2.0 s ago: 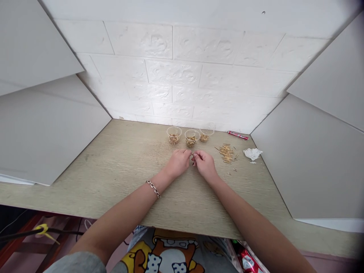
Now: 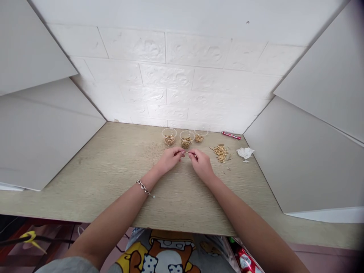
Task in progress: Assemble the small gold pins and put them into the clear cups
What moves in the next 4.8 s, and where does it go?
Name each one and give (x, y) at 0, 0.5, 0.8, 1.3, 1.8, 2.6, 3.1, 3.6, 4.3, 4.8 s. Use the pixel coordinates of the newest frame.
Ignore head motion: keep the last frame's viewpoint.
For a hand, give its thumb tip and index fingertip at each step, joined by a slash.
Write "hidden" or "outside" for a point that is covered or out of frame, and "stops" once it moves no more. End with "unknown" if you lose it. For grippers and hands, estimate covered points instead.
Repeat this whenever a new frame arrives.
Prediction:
right hand: (190, 154)/(187, 154) (186, 157)/(186, 158) (187, 156)/(187, 158) (190, 156)/(190, 158) (192, 152)/(195, 158) (193, 150)/(194, 157) (190, 152)/(191, 159) (189, 152)/(190, 159) (190, 152)/(188, 156) unknown

